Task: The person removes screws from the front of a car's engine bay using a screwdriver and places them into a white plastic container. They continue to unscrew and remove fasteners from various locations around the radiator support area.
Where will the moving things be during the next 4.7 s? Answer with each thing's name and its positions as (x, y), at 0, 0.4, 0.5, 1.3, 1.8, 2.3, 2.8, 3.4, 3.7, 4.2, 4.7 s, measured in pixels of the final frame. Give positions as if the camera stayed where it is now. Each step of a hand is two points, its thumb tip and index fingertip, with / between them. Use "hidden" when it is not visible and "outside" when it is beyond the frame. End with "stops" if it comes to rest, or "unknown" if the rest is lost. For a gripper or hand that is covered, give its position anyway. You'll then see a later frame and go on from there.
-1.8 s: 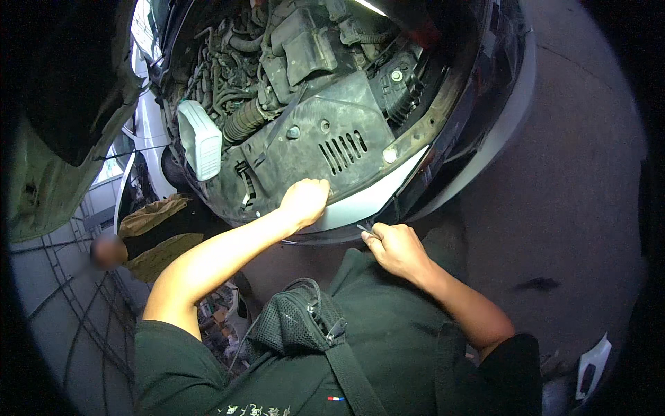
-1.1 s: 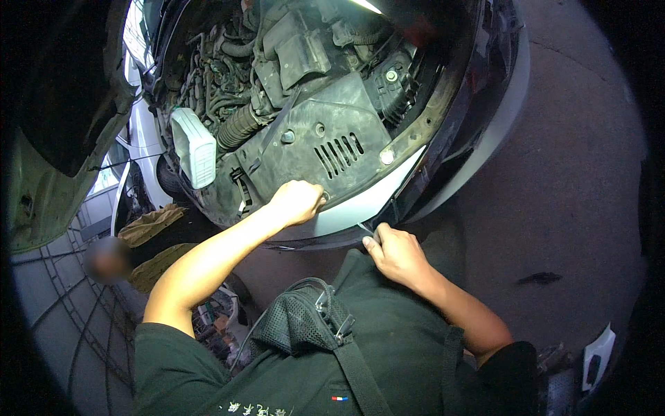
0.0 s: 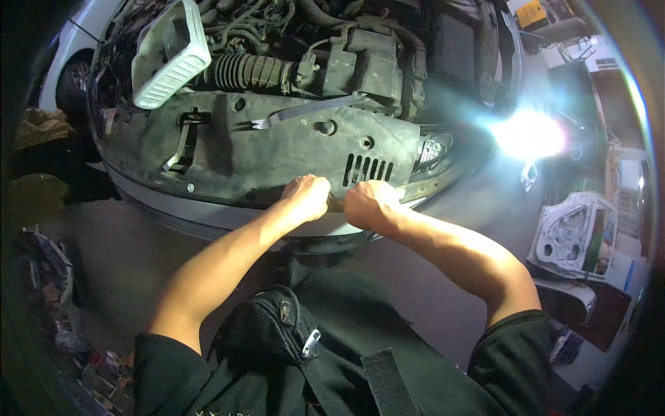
white cut-open plastic jug with green cap: (169, 52) (169, 52) (169, 52) (169, 52) (169, 52) (169, 52) (169, 52) (163, 57) (156, 96) (158, 113) (158, 113)
small metal screwdriver: hidden hidden hidden (369, 191) (344, 185) (344, 188) (344, 192) (284, 176) (275, 178) (283, 162) (285, 165)
left hand: (319, 198)/(315, 198) (320, 200)/(321, 199) (321, 199)/(322, 198) (319, 201)/(307, 201) (303, 188)/(296, 186) (366, 185)/(371, 178) (294, 183)/(293, 168) (151, 108)/(153, 103) (150, 156)/(152, 156) (109, 140)/(106, 126) (130, 135)/(135, 126)
right hand: (356, 209)/(361, 211) (355, 208)/(362, 212) (358, 207)/(364, 210) (362, 194)/(380, 201) (336, 197)/(352, 194) (360, 172)/(371, 169) (340, 198)/(355, 195) (276, 183)/(292, 191) (269, 185)/(284, 194) (274, 166)/(291, 178) (276, 162)/(290, 181)

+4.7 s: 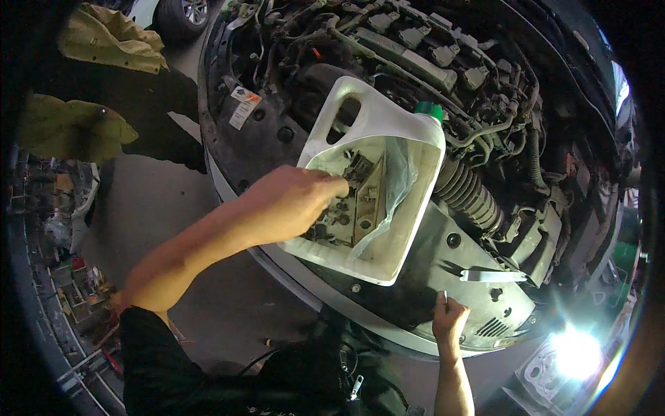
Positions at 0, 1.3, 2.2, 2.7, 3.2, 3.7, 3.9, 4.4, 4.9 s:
small metal screwdriver: (446, 297) (441, 296) (415, 340) (431, 368) (468, 369) hidden hidden hidden hidden
left hand: (322, 205)/(334, 195) (311, 231)/(308, 227) (389, 330)/(392, 322) (445, 370)/(443, 363) (466, 365)/(467, 362) (477, 313)/(488, 294) (474, 309)/(491, 291) (476, 313)/(494, 295) (481, 312)/(497, 294)
right hand: (441, 293)/(441, 310) (440, 292)/(441, 308) (411, 338)/(424, 320) (431, 371)/(447, 360) (467, 373)/(476, 364) (505, 307)/(513, 299) (504, 304)/(508, 295) (502, 301)/(508, 300) (519, 302)/(525, 299)

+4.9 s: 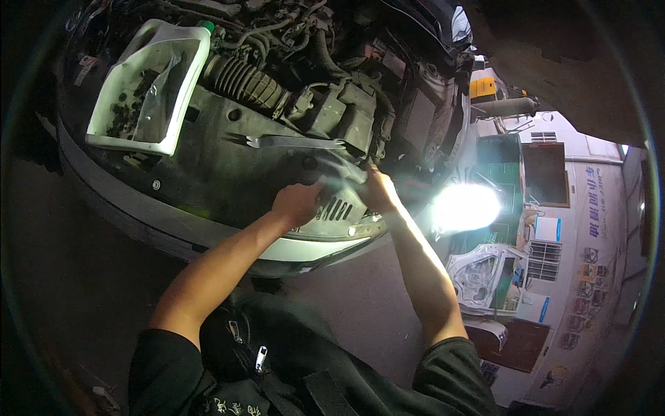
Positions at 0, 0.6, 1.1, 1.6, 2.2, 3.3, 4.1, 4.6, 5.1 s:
small metal screwdriver: hidden (338, 196) hidden hidden hidden (340, 243) hidden hidden hidden
clear plastic parts bag: (158, 96) (158, 96) (158, 96) (158, 96) (158, 96) (158, 96) (158, 96) (181, 84) (183, 92)
left hand: (313, 201)/(323, 179) (326, 186)/(327, 180) (322, 179)/(327, 174) (314, 169)/(313, 167) (319, 179)/(315, 173) (230, 252)/(222, 244) (108, 94)/(110, 78) (103, 87)/(112, 80) (122, 93)/(132, 72)
right hand: (352, 178)/(361, 177) (341, 197)/(346, 208) (337, 195)/(335, 198) (323, 178)/(325, 180) (338, 197)/(335, 202) (342, 249)/(341, 245) (170, 122)/(190, 107) (159, 118)/(182, 91) (177, 102)/(192, 90)

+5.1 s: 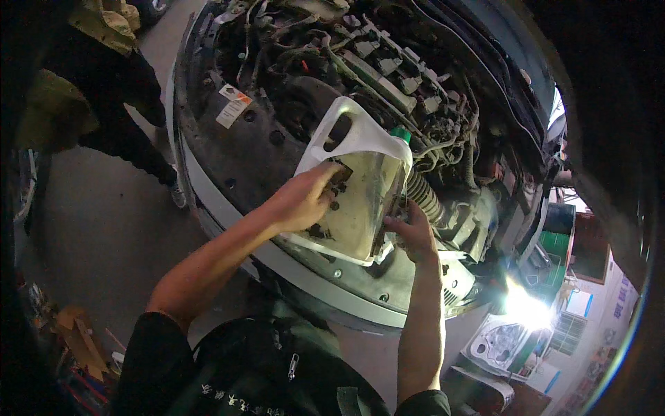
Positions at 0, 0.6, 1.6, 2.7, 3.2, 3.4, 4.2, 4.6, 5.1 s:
small metal screwdriver: hidden hidden hidden (365, 288) (376, 337) (396, 349) (491, 295) (504, 259) (508, 262)
clear plastic parts bag: (391, 213) (380, 201) (377, 192) (375, 220) (375, 220) (375, 220) hidden hidden hidden
black plastic push clip: hidden hidden hidden (365, 284) (376, 338) (396, 348) hidden hidden hidden
left hand: (331, 195)/(342, 173) (343, 186)/(353, 171) (318, 218)/(319, 213) (364, 282)/(360, 283) (379, 337)/(376, 334) (397, 346)/(395, 345) (463, 322)/(464, 314) (482, 304)/(485, 287) (478, 304)/(481, 286)
right hand: (384, 220)/(387, 201) (364, 210)/(395, 197) (350, 210)/(390, 192) (359, 294)/(370, 282) (374, 342)/(378, 339) (395, 352)/(398, 349) (489, 299)/(491, 296) (499, 271)/(502, 264) (510, 268)/(510, 262)

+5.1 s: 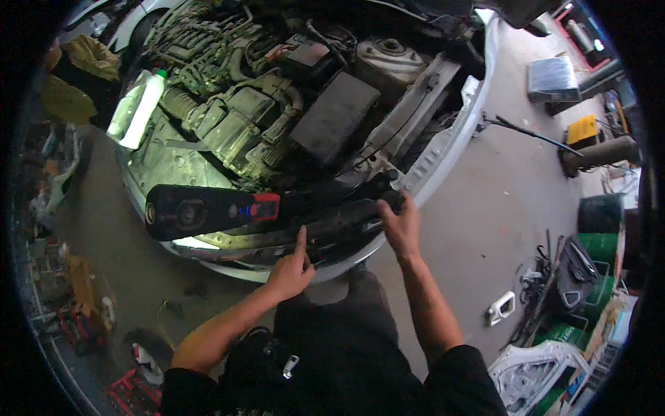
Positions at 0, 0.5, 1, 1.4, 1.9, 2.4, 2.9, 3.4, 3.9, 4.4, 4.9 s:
small metal screwdriver: (367, 186) (399, 202) (411, 213) (406, 201) (400, 199) (396, 198) (394, 198) (390, 201) (413, 223) (392, 229) (400, 241)
left hand: (311, 268)/(299, 226) (333, 263)/(325, 224) (370, 232)/(371, 219) (385, 203)/(382, 198) (389, 204)/(389, 194) (385, 205)/(386, 198) (383, 205)/(387, 197) (381, 205)/(387, 195) (386, 202)/(387, 195) (385, 201)/(382, 193) (382, 202)/(373, 200)
right hand: (378, 198)/(387, 192) (395, 208)/(404, 200) (402, 213)/(407, 211) (399, 203)/(404, 199) (398, 203)/(402, 200) (396, 205)/(400, 201) (396, 206)/(402, 205) (395, 208)/(398, 204) (411, 224)/(414, 216) (396, 233)/(398, 227) (400, 243)/(401, 240)

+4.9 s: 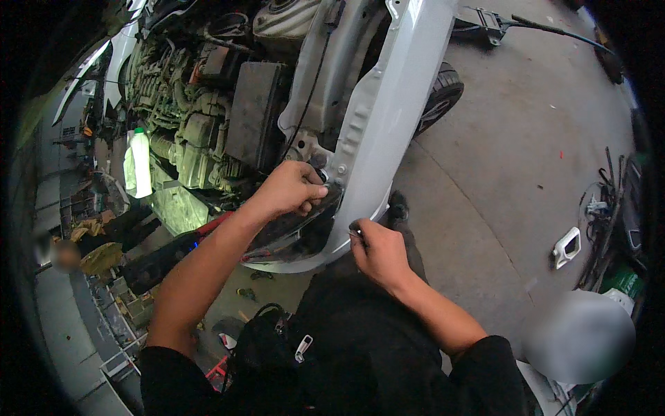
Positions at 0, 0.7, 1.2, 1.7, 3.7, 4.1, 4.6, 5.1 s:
small metal screwdriver: (356, 232) (313, 278) (292, 223) (259, 241) hidden hidden hidden hidden
left hand: (326, 190)/(320, 188) (272, 278)/(273, 277) (248, 313)/(252, 312) (224, 278)/(220, 267) (137, 212)/(140, 211) (134, 202)/(137, 201) (127, 190)/(130, 190) (108, 181)/(112, 176)
right hand: (355, 235)/(358, 230) (324, 281)/(324, 270) (307, 235)/(289, 215) (270, 247)/(256, 233) (141, 170)/(142, 167) (146, 164)/(147, 160) (157, 167)/(158, 165) (110, 183)/(110, 179)

